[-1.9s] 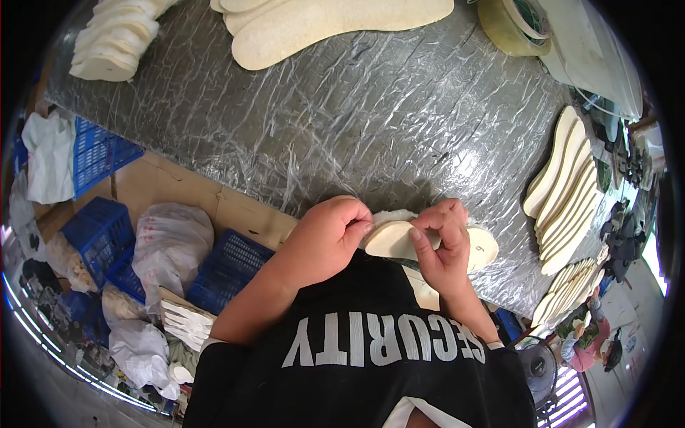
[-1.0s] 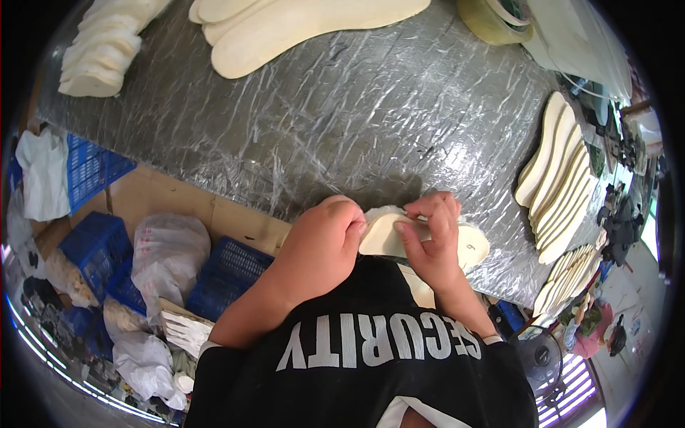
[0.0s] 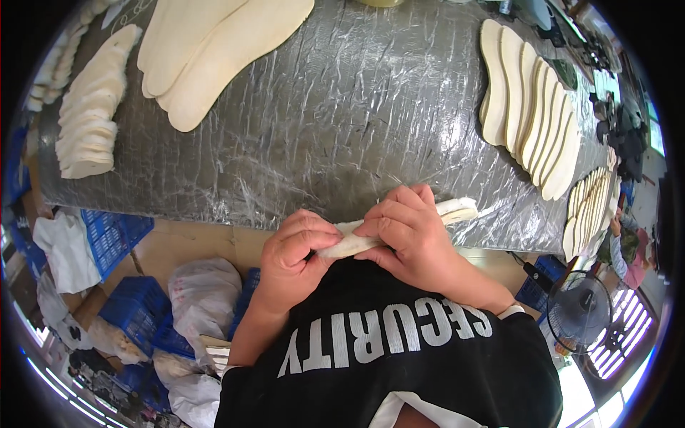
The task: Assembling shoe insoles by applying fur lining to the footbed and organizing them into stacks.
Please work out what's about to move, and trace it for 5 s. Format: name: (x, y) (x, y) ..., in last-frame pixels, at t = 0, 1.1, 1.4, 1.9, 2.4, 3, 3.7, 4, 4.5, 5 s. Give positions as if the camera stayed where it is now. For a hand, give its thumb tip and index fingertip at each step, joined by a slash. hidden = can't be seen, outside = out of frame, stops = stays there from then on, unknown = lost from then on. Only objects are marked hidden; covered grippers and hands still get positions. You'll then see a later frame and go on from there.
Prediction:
fur-lined insole: (391, 229) (438, 261) (475, 258) (486, 291) (400, 251) (379, 228) (391, 275) (381, 271) (413, 287) (446, 279)
left hand: (345, 251)/(336, 240) (409, 226)/(408, 216) (468, 271)/(461, 256) (489, 302)/(484, 310) (343, 127)/(362, 125) (313, 181)/(316, 146) (409, 297)/(416, 269) (379, 246)/(383, 239) (409, 251)/(408, 256) (434, 298)/(424, 280)
right hand: (369, 253)/(371, 233) (444, 256)/(479, 236) (482, 249)/(474, 210) (491, 283)/(479, 260) (446, 277)/(392, 244) (424, 315)/(419, 243) (420, 275)/(408, 258) (505, 312)/(487, 256) (470, 288)/(474, 271) (477, 269)/(477, 257)

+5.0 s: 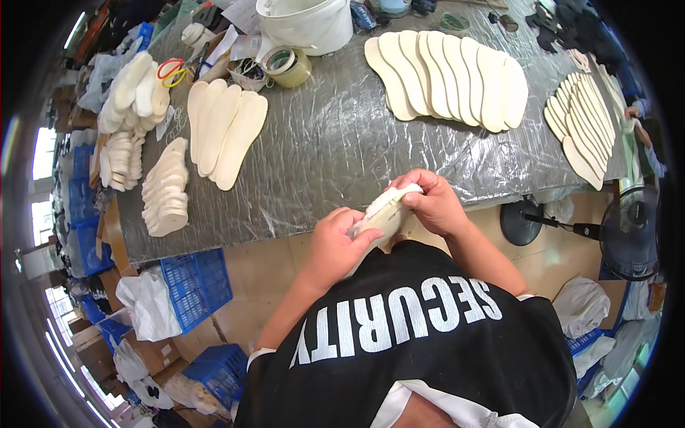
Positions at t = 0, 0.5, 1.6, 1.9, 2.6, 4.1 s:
fur-lined insole: (380, 216) (378, 223) (379, 193) (380, 198) (376, 189) (186, 226)
left hand: (379, 235)/(363, 222) (372, 227)/(353, 231) (375, 184)/(373, 188) (377, 183)/(375, 194) (373, 171)/(368, 156) (171, 242)/(168, 234)
right hand: (402, 199)/(400, 192) (389, 209)/(381, 196) (387, 170)/(394, 132) (387, 180)/(388, 135) (367, 157)/(373, 121) (205, 220)/(207, 207)

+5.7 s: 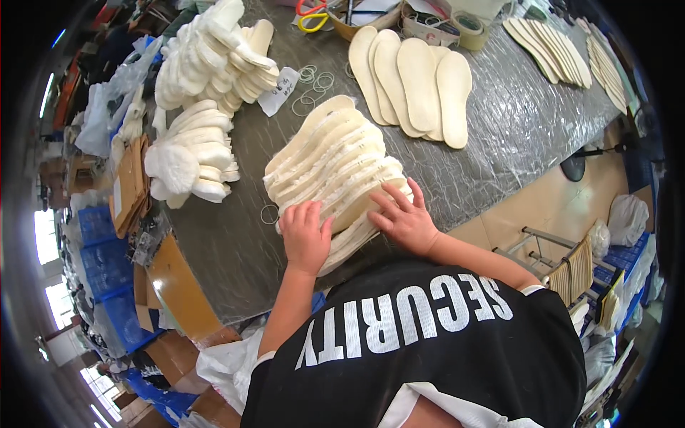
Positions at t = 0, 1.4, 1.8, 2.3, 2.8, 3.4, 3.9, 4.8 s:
stack of fur-lined insoles: (334, 173) (336, 177) (344, 185) (363, 201) (348, 180) (348, 192) (354, 199) (352, 198)
thin rubber band: (270, 214) (270, 214) (270, 214) (270, 214) (270, 214) (270, 214) (277, 207) (296, 238)
left hand: (332, 226)/(321, 211) (309, 147)/(306, 145) (311, 177)/(313, 177) (326, 192)/(318, 182) (326, 208)/(322, 189) (363, 225)/(329, 188) (282, 210)/(278, 209) (309, 238)/(297, 228)
right hand: (385, 226)/(374, 216) (367, 218)/(365, 210) (372, 210)/(356, 176) (328, 178)/(317, 134) (334, 203)/(329, 184) (361, 225)/(341, 186) (376, 222)/(342, 185) (371, 226)/(339, 187)

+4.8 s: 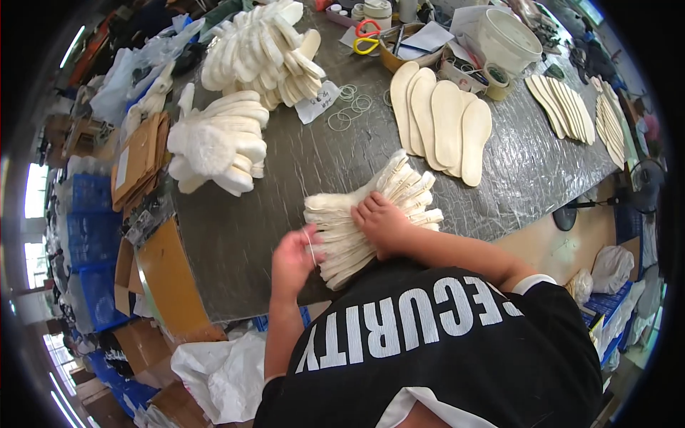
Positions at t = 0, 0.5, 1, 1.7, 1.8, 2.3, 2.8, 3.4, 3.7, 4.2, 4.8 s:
stack of fur-lined insoles: (366, 219) (380, 228) (376, 224) (380, 200) (375, 215) (378, 228) (371, 226) (300, 257) (257, 220) stops
thin rubber band: (310, 248) (356, 228) (321, 269) (344, 251) (347, 248) (363, 236) (370, 231) hidden hidden hidden hidden
left hand: (324, 250)/(313, 239) (357, 244)/(358, 205) (319, 276)/(325, 278) (399, 251)/(390, 232) (379, 257)/(371, 245) (364, 240)/(357, 238) (369, 248)/(362, 251) (295, 287)/(285, 271) (298, 275)/(298, 269) (349, 251)/(347, 256) (380, 235)/(374, 233)
right hand: (380, 248)/(356, 207) (385, 255)/(361, 210) (385, 243)/(367, 204) (387, 218)/(385, 173) (381, 228)/(376, 185) (384, 204)/(376, 199) (395, 212)/(393, 205) (300, 232)/(287, 221) (324, 189)/(330, 192) (433, 224)/(438, 213) (417, 222)/(424, 211)

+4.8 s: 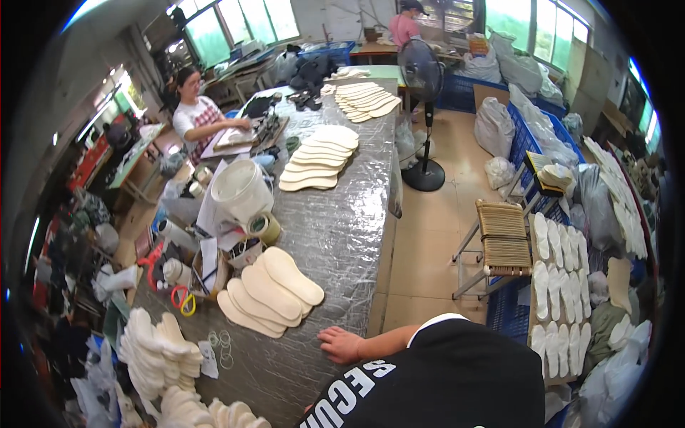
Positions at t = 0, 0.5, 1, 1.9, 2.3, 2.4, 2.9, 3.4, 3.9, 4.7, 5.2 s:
white fur lining piece: (146, 411) (146, 411) (146, 411) (146, 411) outside outside outside (318, 406) (322, 405) (327, 404) (323, 409)
left hand: (323, 387)/(321, 388) (287, 376)/(285, 374) (335, 416)/(333, 415) outside outside outside outside outside outside outside outside
right hand: (329, 357)/(324, 347) (328, 361)/(326, 356) (340, 346)/(336, 345) (336, 370)/(334, 355) (335, 376)/(331, 362) (332, 377)/(328, 362) (317, 385)/(316, 372) (335, 367)/(335, 360) (336, 367)/(330, 357) (336, 345)/(336, 341) (320, 281)/(321, 280)

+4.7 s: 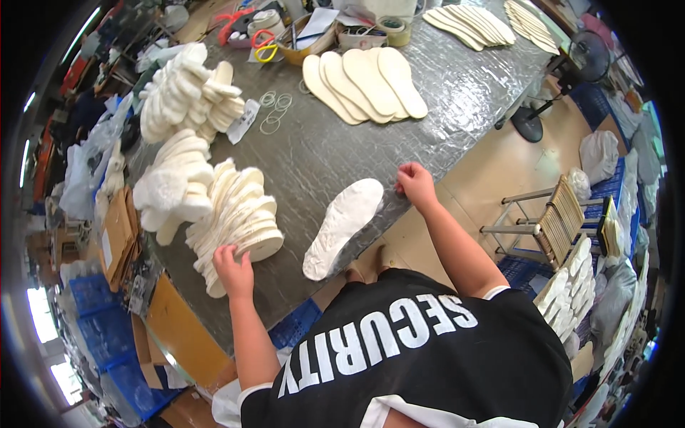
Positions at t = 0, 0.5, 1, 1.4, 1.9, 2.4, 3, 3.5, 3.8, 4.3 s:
white fur lining piece: (342, 227) (344, 225) (350, 211) (350, 211) (350, 211) (350, 211) (350, 211) (350, 220) (353, 227) (457, 195)
cream footbed: (370, 81) (370, 81) (370, 81) (396, 123) (426, 89) (350, 229) (305, 155) (309, 160) stops
fanned pile of cream footbeds: (364, 85) (365, 87) (398, 111) (401, 115) stops
left hand: (243, 255)/(234, 250) (304, 276)/(303, 270) (366, 223)/(365, 215) (402, 145)/(406, 145) (394, 130)/(414, 114) (307, 281)/(317, 259) (293, 202)/(296, 197) (327, 247)/(316, 235) (325, 245)/(323, 242) (421, 205)/(421, 187)
right hand: (399, 173)/(400, 170) (423, 109)/(423, 110) (447, 142)/(427, 126) (416, 167)/(406, 147) (440, 149)/(418, 145) (384, 195)/(372, 188) (370, 151)/(363, 146) (380, 199)/(378, 201) (380, 200)/(378, 198) (471, 196)/(466, 188)

